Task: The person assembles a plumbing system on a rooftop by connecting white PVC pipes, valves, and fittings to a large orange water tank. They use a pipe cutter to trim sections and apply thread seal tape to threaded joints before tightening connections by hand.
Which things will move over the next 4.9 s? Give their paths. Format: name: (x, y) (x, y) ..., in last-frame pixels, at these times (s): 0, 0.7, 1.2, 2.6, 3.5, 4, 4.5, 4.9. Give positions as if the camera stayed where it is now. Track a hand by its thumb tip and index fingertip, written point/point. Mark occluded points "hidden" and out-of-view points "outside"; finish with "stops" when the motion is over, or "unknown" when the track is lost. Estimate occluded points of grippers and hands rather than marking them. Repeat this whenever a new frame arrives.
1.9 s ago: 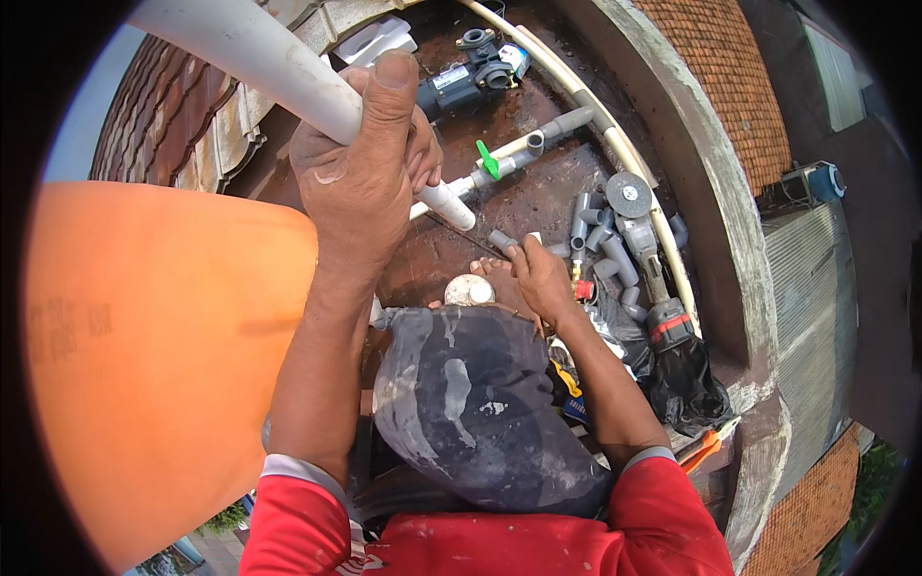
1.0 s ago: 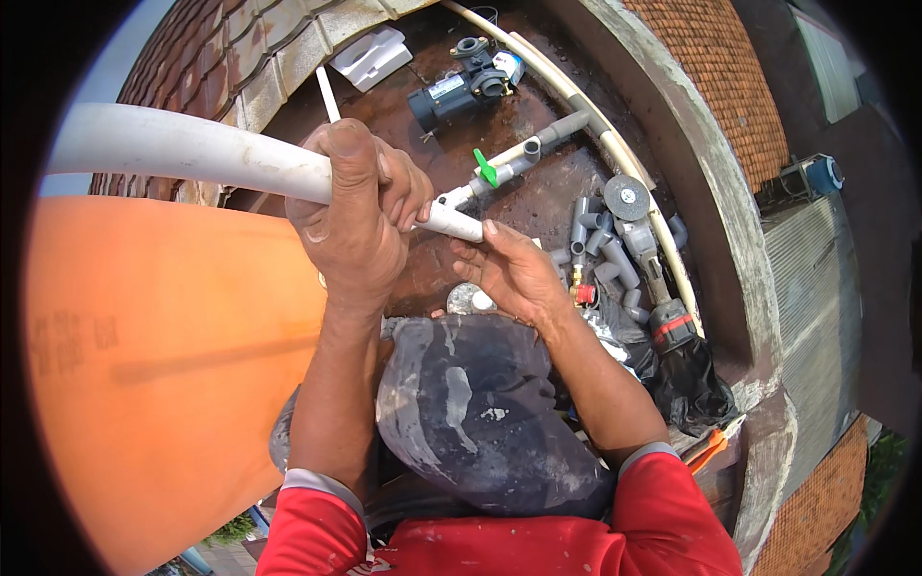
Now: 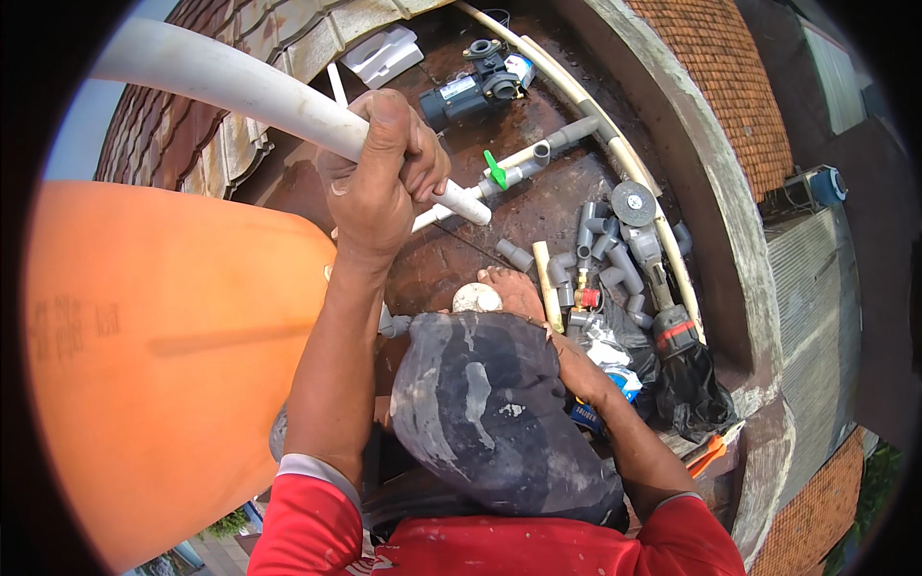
long white PVC pipe: (281, 104) (297, 92) (271, 138) (319, 68) (264, 113) (254, 130) (231, 186) (226, 214)
gray PVC elbow fitting: hidden hidden hidden (586, 252) (564, 269) (510, 256) (465, 266) (445, 269)
left hand: (380, 94)/(414, 145) (354, 73)/(408, 122) (297, 101)/(339, 142) (339, 30)/(393, 71) (273, 81)/(321, 130) (257, 99)/(303, 141) (233, 156)/(278, 189) (225, 185)/(263, 218)
right hand: (541, 331)/(533, 327) (498, 223)/(498, 233) (584, 299)/(590, 295) (615, 242)/(580, 222) (540, 283)/(549, 242) (603, 335)/(613, 330) (595, 339)/(598, 336) (613, 339)/(617, 333)

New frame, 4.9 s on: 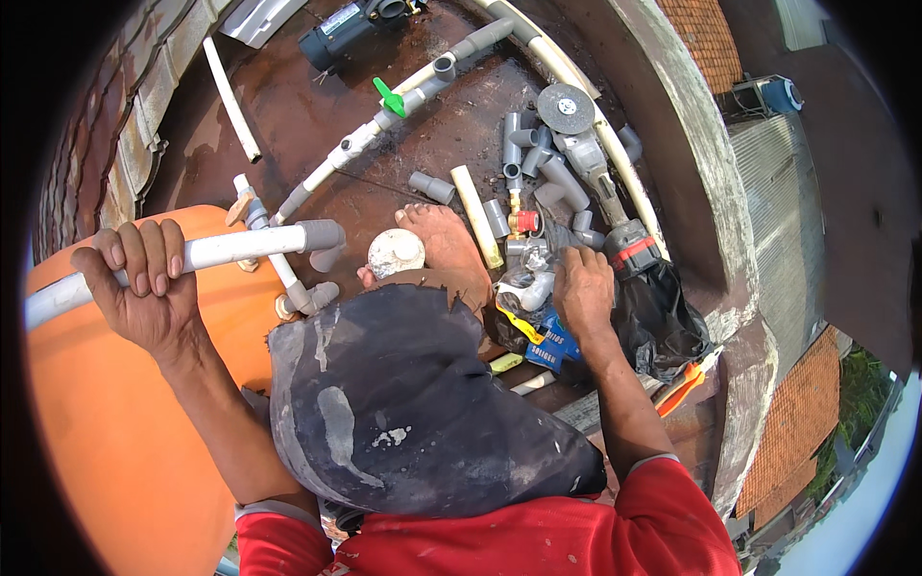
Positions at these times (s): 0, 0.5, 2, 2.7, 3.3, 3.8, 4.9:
long white PVC pipe: (86, 285) (89, 286) (73, 310) (71, 319) (71, 314) (85, 295) (92, 281)
gray PVC elbow fitting: (329, 239) (320, 235) (312, 239) (311, 242) (309, 237) (309, 220) (301, 203)
gray PVC elbow fitting: hidden hidden (543, 166) (475, 123) (470, 123) (472, 130) (472, 135)
left hand: (78, 253)/(117, 269) (80, 255)/(117, 270) (76, 276)/(116, 281) (67, 287)/(106, 292) (80, 280)/(120, 283) (95, 271)/(136, 270) (103, 258)/(144, 257)
right hand: (561, 265)/(566, 258) (596, 241)/(599, 241) (532, 179)/(556, 180) (467, 126)/(472, 134) (468, 130)/(469, 129) (470, 136)/(472, 142) (522, 287)/(525, 286)

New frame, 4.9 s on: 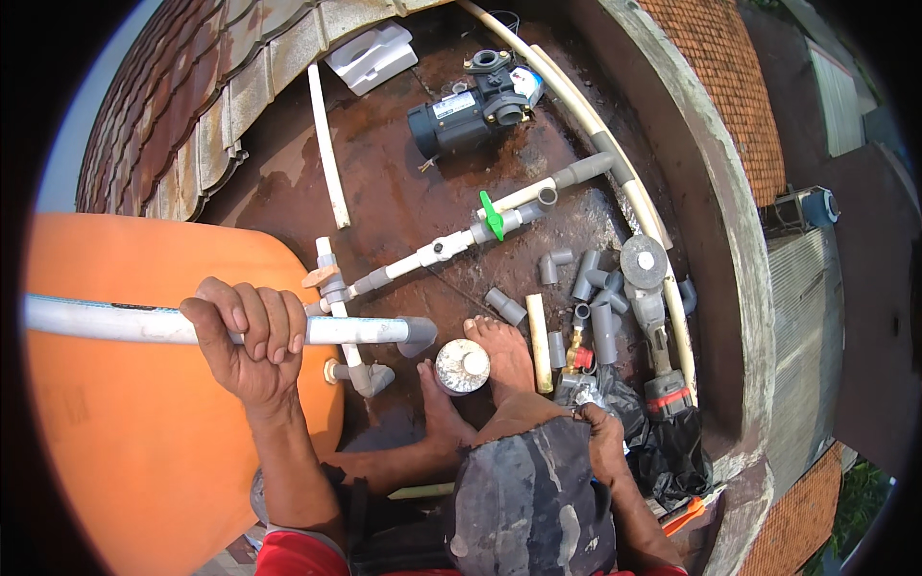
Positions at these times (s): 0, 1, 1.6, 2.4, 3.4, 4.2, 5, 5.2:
long white PVC pipe: (166, 325) (262, 179) (697, 165) (655, 158) (645, 166) (648, 177) stops
gray PVC elbow fitting: (419, 334) hidden hidden hidden (696, 396) (710, 375) stops
left hand: (182, 303)/(236, 327) (501, 270)/(523, 272) (449, 323)/(456, 336) (463, 392)/(463, 389) (457, 408)/(453, 402) (455, 374)/(451, 365) (444, 236)/(432, 215) (447, 221)/(437, 205)
right hand: (568, 417)/(570, 414) (480, 319)/(490, 297) (657, 305)/(657, 309) (673, 311)/(676, 322) (681, 310)/(705, 307) (569, 246)/(583, 229) (556, 209)/(566, 192) (566, 230)/(569, 234)

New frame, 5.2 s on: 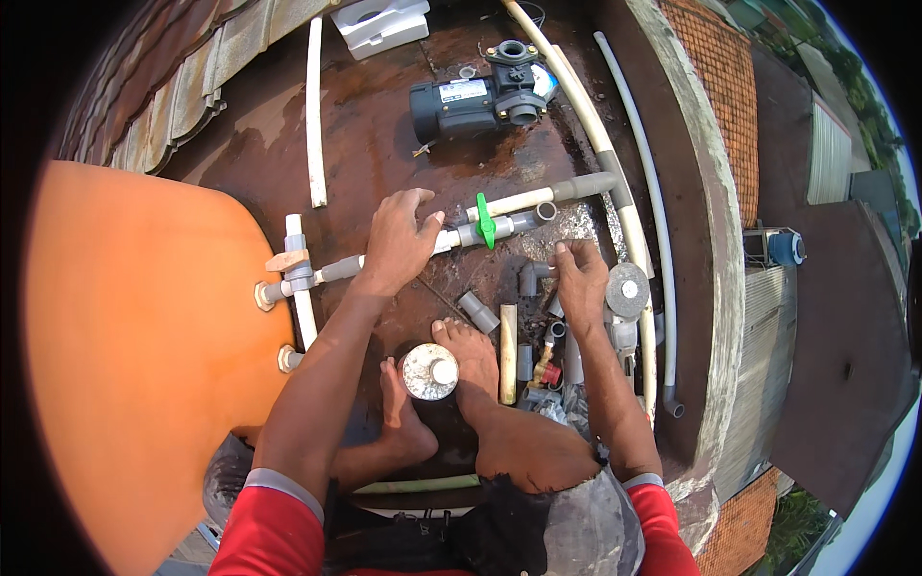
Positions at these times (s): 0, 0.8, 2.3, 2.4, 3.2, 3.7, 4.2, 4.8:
large gray PVC tee fitting: (573, 357) (573, 357) (573, 357) (573, 357) (573, 357) (573, 357) (595, 361) (582, 394)
left hand: (437, 215)/(428, 196) (403, 439)/(399, 433) (420, 435)/(399, 442) (420, 432)/(398, 439) (416, 432)/(393, 437) (410, 432)/(393, 438) (402, 447)/(404, 439) (429, 438)/(413, 441)
right hand: (556, 245)/(557, 249) (470, 348)/(468, 351) (461, 355)/(466, 356) (461, 351)/(466, 352) (505, 343)/(514, 347) (598, 356)/(606, 358) (586, 381)/(605, 378) (589, 313)/(595, 311)

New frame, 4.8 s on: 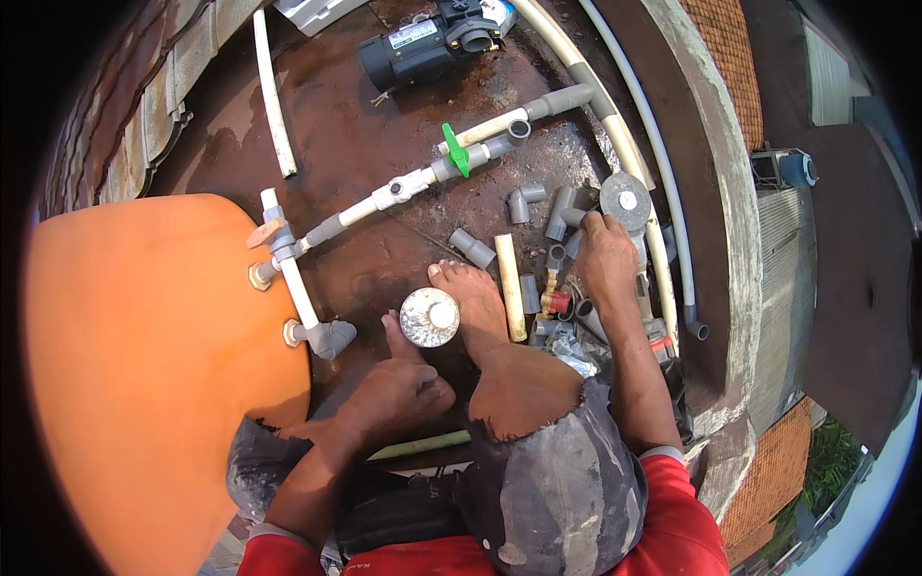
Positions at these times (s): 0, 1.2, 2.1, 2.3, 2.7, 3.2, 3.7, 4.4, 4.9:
left hand: (435, 388)/(420, 393) (432, 344)/(426, 338) (384, 389)/(387, 375) (363, 382)/(362, 372) (364, 385)/(362, 377) (357, 392)/(355, 386) (362, 370)/(358, 366) (358, 356)/(355, 349) (281, 333)/(298, 343)
right hand: (585, 231)/(591, 227) (585, 281)/(601, 276) (664, 254)/(663, 250) (634, 278)/(634, 273) (588, 333)/(596, 306) (572, 316)/(572, 312) (599, 330)/(598, 327) (641, 262)/(641, 259) (653, 356)/(655, 348)

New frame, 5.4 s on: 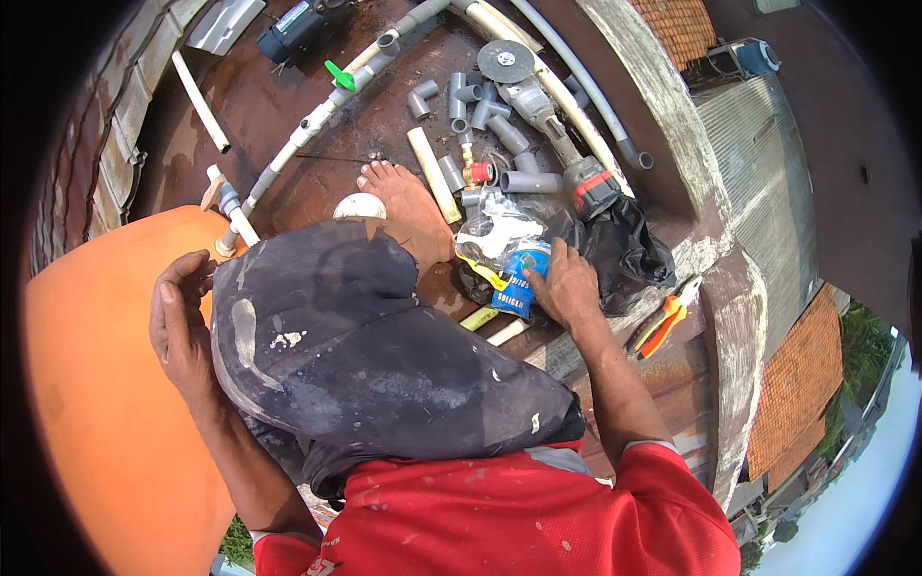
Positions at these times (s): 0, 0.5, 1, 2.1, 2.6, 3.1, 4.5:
blue cardboard box: (521, 281) (518, 299) stops
clear plastic packet with yellow header: (497, 235) (497, 235) (497, 235) (497, 235) (497, 235) (497, 235) (550, 232)
left hand: (164, 281)/(199, 256) (171, 306)/(195, 287) (183, 311)/(203, 294) (378, 240)/(342, 199) (349, 239)/(317, 213) (298, 309)/(261, 282) (282, 327)/(245, 301)
right hand: (528, 274)/(556, 248) (524, 287)/(542, 261) (544, 248)/(555, 243) (490, 179)/(498, 170) (587, 150)/(593, 149) (547, 215)/(550, 202) (575, 218)/(570, 201)

